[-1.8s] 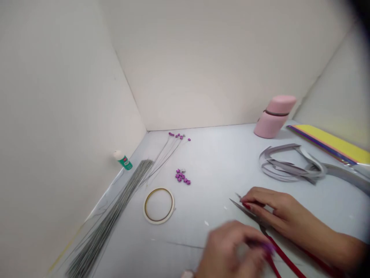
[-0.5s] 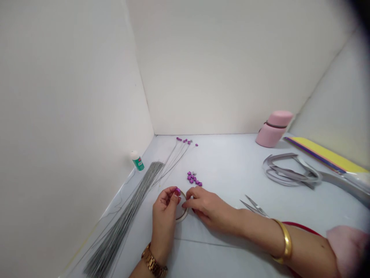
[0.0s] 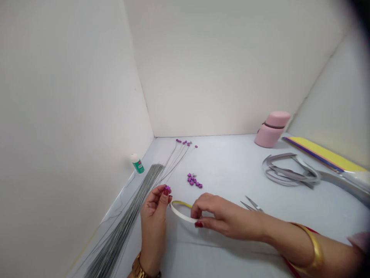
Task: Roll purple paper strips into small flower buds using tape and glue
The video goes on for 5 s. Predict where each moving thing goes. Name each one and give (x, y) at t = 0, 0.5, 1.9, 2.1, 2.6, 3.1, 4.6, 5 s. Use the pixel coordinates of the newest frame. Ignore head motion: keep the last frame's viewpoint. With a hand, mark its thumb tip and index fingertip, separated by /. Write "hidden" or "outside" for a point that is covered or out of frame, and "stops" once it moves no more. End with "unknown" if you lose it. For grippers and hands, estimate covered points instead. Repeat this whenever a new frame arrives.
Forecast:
purple rolled paper bud: (168, 190) (209, 211) (238, 211) (243, 218) (245, 222) (246, 224) (249, 226) (250, 230)
white tape roll: (186, 212) (224, 234) (277, 211) (282, 211) (267, 218) (267, 219) (269, 227) (273, 225)
left hand: (167, 192)/(166, 188) (209, 208)/(205, 208) (241, 211)/(231, 207) (245, 215)/(239, 213) (249, 220)/(244, 221) (248, 221)/(245, 222) (251, 226)/(249, 222) (250, 222)/(246, 228)
right hand: (198, 221)/(194, 223) (223, 209)/(222, 216) (273, 204)/(275, 219) (273, 211)/(271, 219) (263, 223)/(258, 231) (262, 226)/(261, 234) (259, 226)/(259, 237) (260, 224)/(259, 233)

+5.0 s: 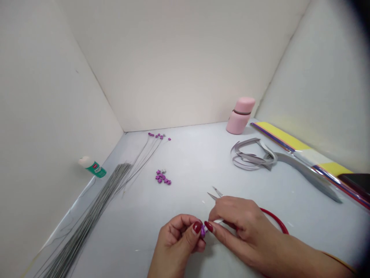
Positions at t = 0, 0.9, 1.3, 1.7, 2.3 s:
white tape roll: (221, 225) (215, 219) (207, 221) stops
right hand: (213, 223)/(212, 231) (209, 224)/(216, 224) (202, 237)/(203, 232) (201, 232)/(207, 236) (202, 230)/(208, 238)

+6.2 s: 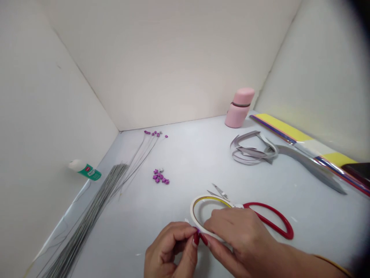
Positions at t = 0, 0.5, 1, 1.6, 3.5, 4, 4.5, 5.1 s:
purple rolled paper bud: hidden hidden (193, 226) (196, 229) hidden hidden hidden (203, 232)
white tape roll: (212, 215) (213, 214) (213, 215) (213, 219) (214, 223) (213, 223) (214, 217) (209, 207)
right hand: (211, 234)/(213, 245) (211, 231)/(214, 245) (217, 228)/(204, 223) (213, 232)/(202, 222) (213, 231)/(200, 223) (213, 230)/(200, 223) (215, 226)/(201, 217) (226, 226)/(214, 221)

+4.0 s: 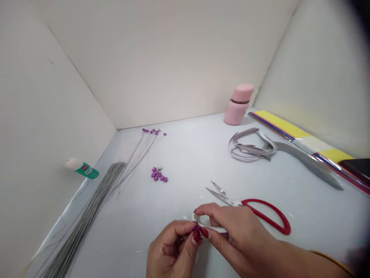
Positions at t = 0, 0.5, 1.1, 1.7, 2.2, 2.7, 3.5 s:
purple rolled paper bud: hidden hidden (200, 229) (209, 235) (207, 235) (210, 240) (213, 242)
white tape roll: (211, 220) (211, 214) (207, 204) (209, 207) stops
right hand: (211, 227)/(198, 220) (213, 222)/(199, 214) (223, 223)/(212, 218) (217, 239)/(219, 242) (217, 237)/(218, 241) (220, 240)/(220, 242) (224, 238)/(220, 241)

